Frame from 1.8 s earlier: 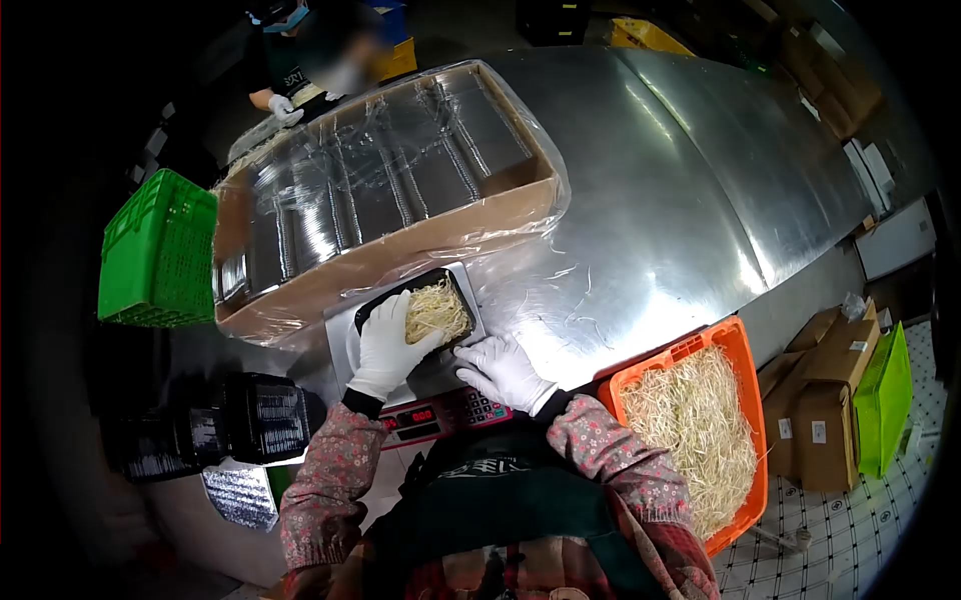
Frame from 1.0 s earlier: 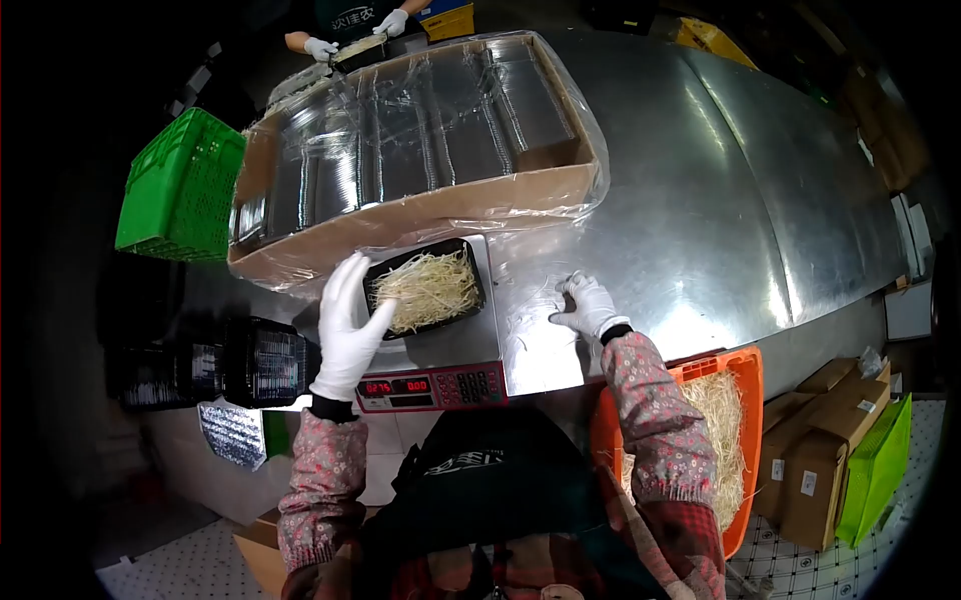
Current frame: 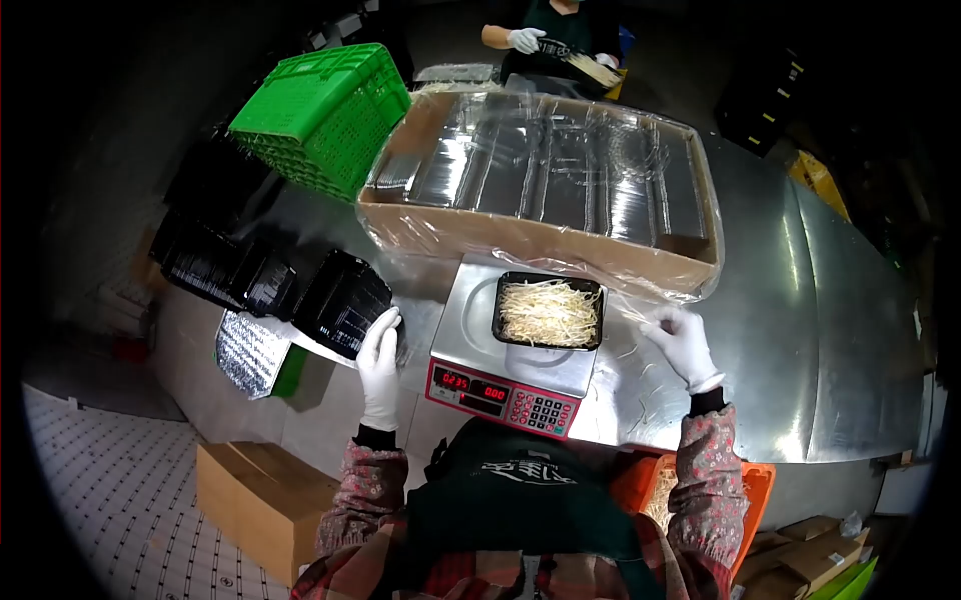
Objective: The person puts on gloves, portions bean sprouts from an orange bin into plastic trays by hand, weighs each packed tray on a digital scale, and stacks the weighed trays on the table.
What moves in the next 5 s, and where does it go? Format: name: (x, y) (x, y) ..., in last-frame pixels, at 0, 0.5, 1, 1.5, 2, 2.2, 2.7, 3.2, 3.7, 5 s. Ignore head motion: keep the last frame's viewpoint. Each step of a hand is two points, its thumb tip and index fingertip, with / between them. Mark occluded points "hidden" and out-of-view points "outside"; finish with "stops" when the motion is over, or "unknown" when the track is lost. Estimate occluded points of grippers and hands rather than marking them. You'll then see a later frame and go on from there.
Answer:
few loose bean sprouts: (638, 316) (634, 301) (704, 510) hidden hidden hidden hidden hidden hidden hidden
pinch of bean sprouts: hidden hidden hidden (684, 508) (657, 336) (562, 294) hidden hidden hidden hidden
left hand: (392, 331)/(395, 312) (516, 316)/(509, 280) (570, 308)/(578, 292) (575, 309)/(582, 286) (498, 283)/(505, 266) (515, 293)/(513, 260) (543, 308)/(547, 273) (566, 329)/(567, 294) (556, 284)/(542, 253) (519, 329)/(519, 309)
right hand: (642, 330)/(644, 325) (634, 327)/(632, 305) (691, 508)/(705, 509) (678, 509)/(681, 514) (659, 351)/(662, 339) (568, 307)/(571, 298) (651, 324)/(652, 316) (553, 302)/(575, 281) (673, 239)/(675, 226) (604, 335)/(607, 311)

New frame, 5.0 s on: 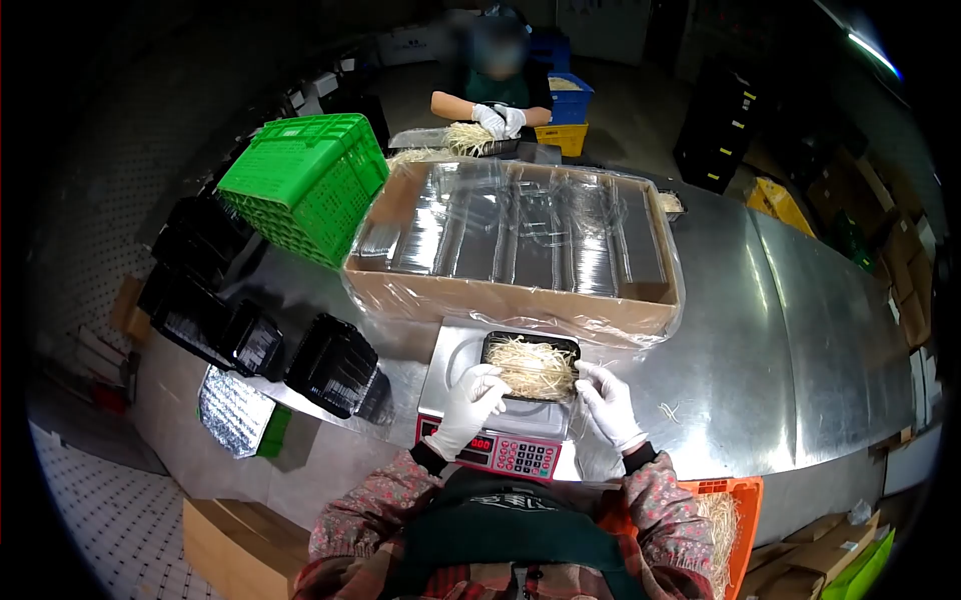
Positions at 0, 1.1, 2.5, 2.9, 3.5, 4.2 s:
black plastic tray of bean sprouts: (530, 367) (528, 372) (728, 357) (749, 341) stops
clear plastic lid: (530, 371) (529, 368) (731, 353) (751, 338) stops
black plastic tray: hidden hidden hidden (339, 352) (339, 318) (662, 423)
orange bin of bean sprouts: (688, 540) (688, 540) (688, 540) (688, 540) (688, 540) (672, 575)
left hand: (498, 385)/(497, 366) (484, 383)/(480, 384) (629, 429)/(639, 394) (372, 375)/(332, 355) (347, 356)/(341, 354) (665, 489)/(699, 469)
right hand: (577, 383)/(579, 362) (568, 389)/(577, 391) (731, 382)/(727, 380) (750, 346)/(740, 354) (734, 423)/(729, 413) outside

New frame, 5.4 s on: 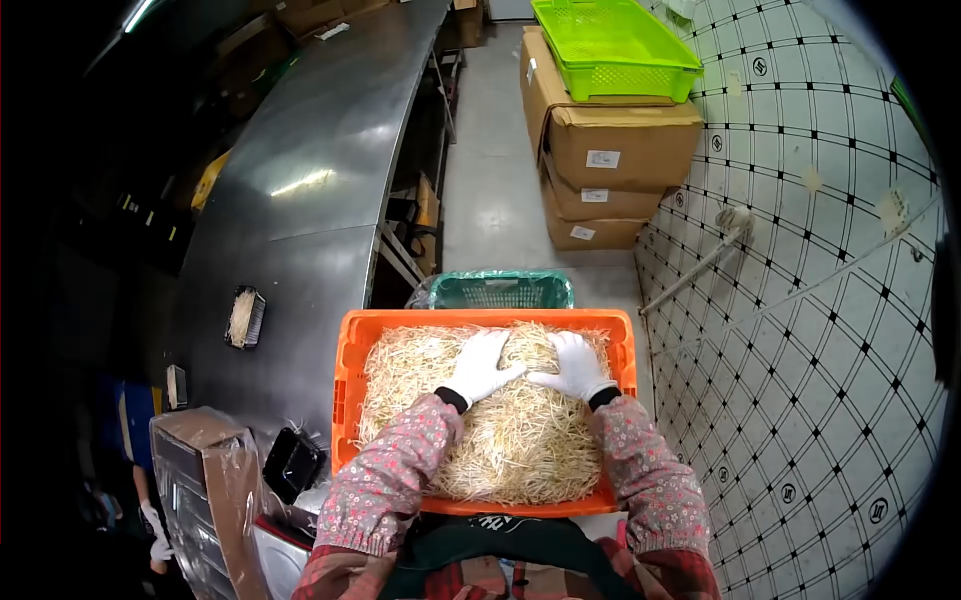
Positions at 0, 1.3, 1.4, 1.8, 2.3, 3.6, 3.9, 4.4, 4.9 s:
handful of bean sprouts: hidden hidden hidden hidden hidden (442, 415) (431, 383) (380, 419) (405, 405)
left hand: (522, 367)/(504, 330) (422, 441)/(415, 382) (411, 443)/(399, 386) (410, 470)/(406, 430) (428, 484)/(415, 420) (426, 428)/(416, 408) (406, 448)/(405, 415) (372, 448)/(380, 432) (261, 473)/(256, 458)
right hand: (531, 377)/(550, 334) (470, 436)/(476, 373) (472, 431)/(480, 373) (466, 475)/(466, 433) (469, 468)/(455, 419) (471, 416)/(461, 399) (448, 400)/(452, 367) (384, 446)/(393, 382) (418, 436)/(408, 363)

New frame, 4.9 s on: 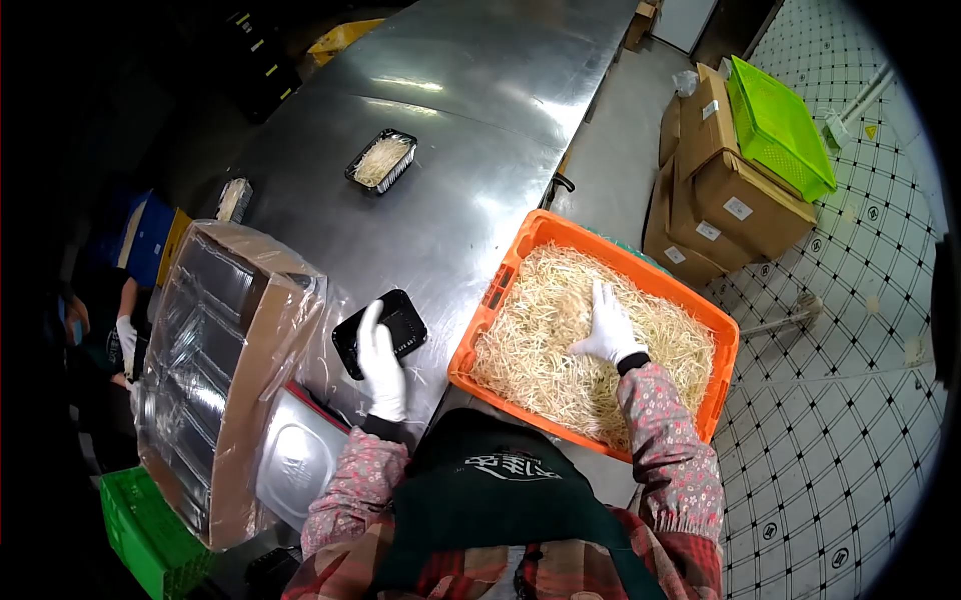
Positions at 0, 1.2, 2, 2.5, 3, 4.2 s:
black plastic tray: (380, 333) (385, 363) (281, 456) (270, 470) (273, 472) (285, 464)
handful of bean sprouts: (575, 316) (552, 333) (278, 456) (267, 469) (274, 469) (267, 479)
left hand: (383, 327)/(378, 306) (340, 373)/(328, 364) (279, 475)/(255, 474) (278, 479)/(253, 467) (269, 456)/(238, 447) (312, 487)/(251, 473)
right hand: (572, 351)/(599, 280) (564, 356)/(566, 293) (286, 466)/(262, 460) (276, 469)/(239, 448) (309, 461)/(243, 433) (261, 438)/(237, 418)

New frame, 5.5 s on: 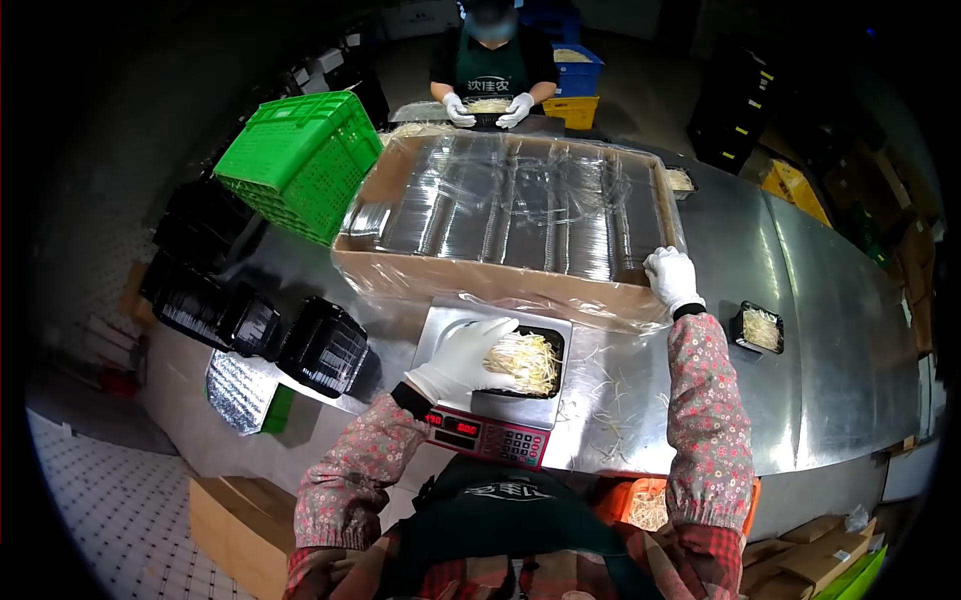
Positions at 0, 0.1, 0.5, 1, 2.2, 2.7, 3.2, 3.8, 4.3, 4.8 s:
black plastic tray: (518, 361) (518, 361) (518, 361) (518, 361) (504, 364) (504, 365) (504, 358) (504, 354) (658, 386) (775, 327)
clear plastic lid: hidden (637, 235) (576, 203) (548, 367) (502, 361) (501, 364) (501, 357) (502, 352) (660, 384) (778, 325)
handful of bean sprouts: (521, 361) (521, 361) (521, 361) (521, 361) (502, 364) (499, 366) (501, 358) (498, 357) (659, 385) (776, 327)
left hand: (510, 376)/(511, 324) (494, 363)/(493, 318) (420, 293)/(478, 305) (510, 372)/(510, 333) (461, 337)/(467, 330) (452, 370)/(447, 364) (461, 379)/(458, 384) (503, 381)/(518, 391) (488, 353)/(467, 320) (611, 444)/(624, 429)
right hand: (649, 270)/(650, 267) (653, 264)/(654, 261) (641, 249)/(629, 225) (591, 360)/(592, 340) (547, 332)/(547, 332) (548, 372)/(557, 371) (548, 380)/(558, 384) (466, 330)/(485, 294) (682, 390)/(678, 387) (775, 341)/(774, 342)

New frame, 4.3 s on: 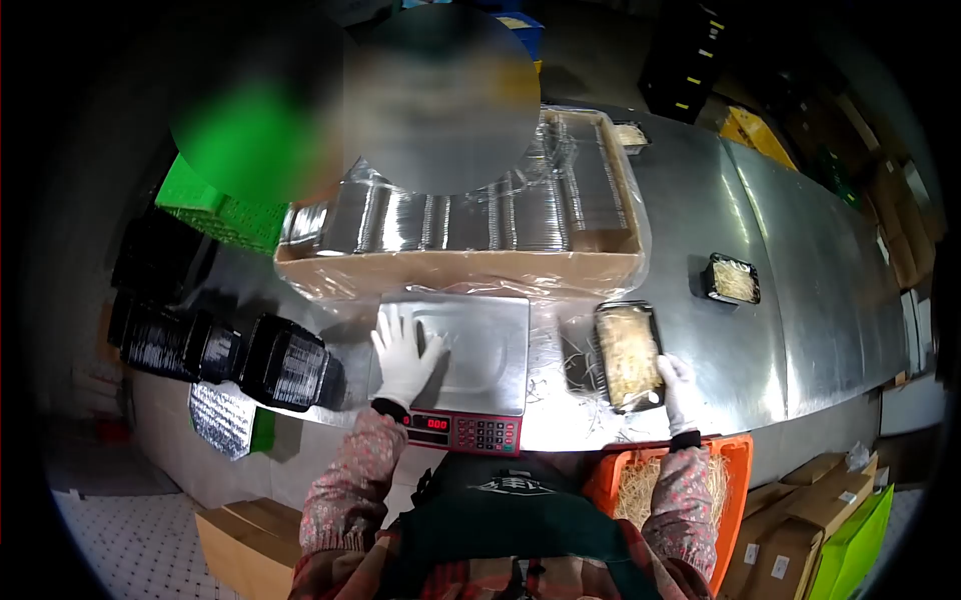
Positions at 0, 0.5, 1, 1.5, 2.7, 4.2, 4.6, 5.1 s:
black plastic tray: (629, 355) (750, 278) stops
clear plastic lid: (631, 354) (752, 275) stops
empty black plastic tray: (293, 364) (293, 364) (293, 364) (241, 343) (633, 397) stops
handful of bean sprouts: (629, 355) (751, 278) stops
handful of bean sprouts: hidden hidden hidden hidden outside outside (689, 559) (693, 575)
left hand: (443, 345)/(417, 314) (585, 425)/(598, 407) (297, 367)/(261, 357) (267, 353)/(261, 359) outside (682, 590)/(715, 589) (676, 543)/(699, 538) (684, 558)/(700, 552)
right hand: (655, 358)/(651, 354) (750, 293)/(749, 293) (746, 301)/(741, 306) (661, 389)/(658, 380) outside outside/(716, 598) (672, 575)/(700, 571) (684, 597)/(695, 590)

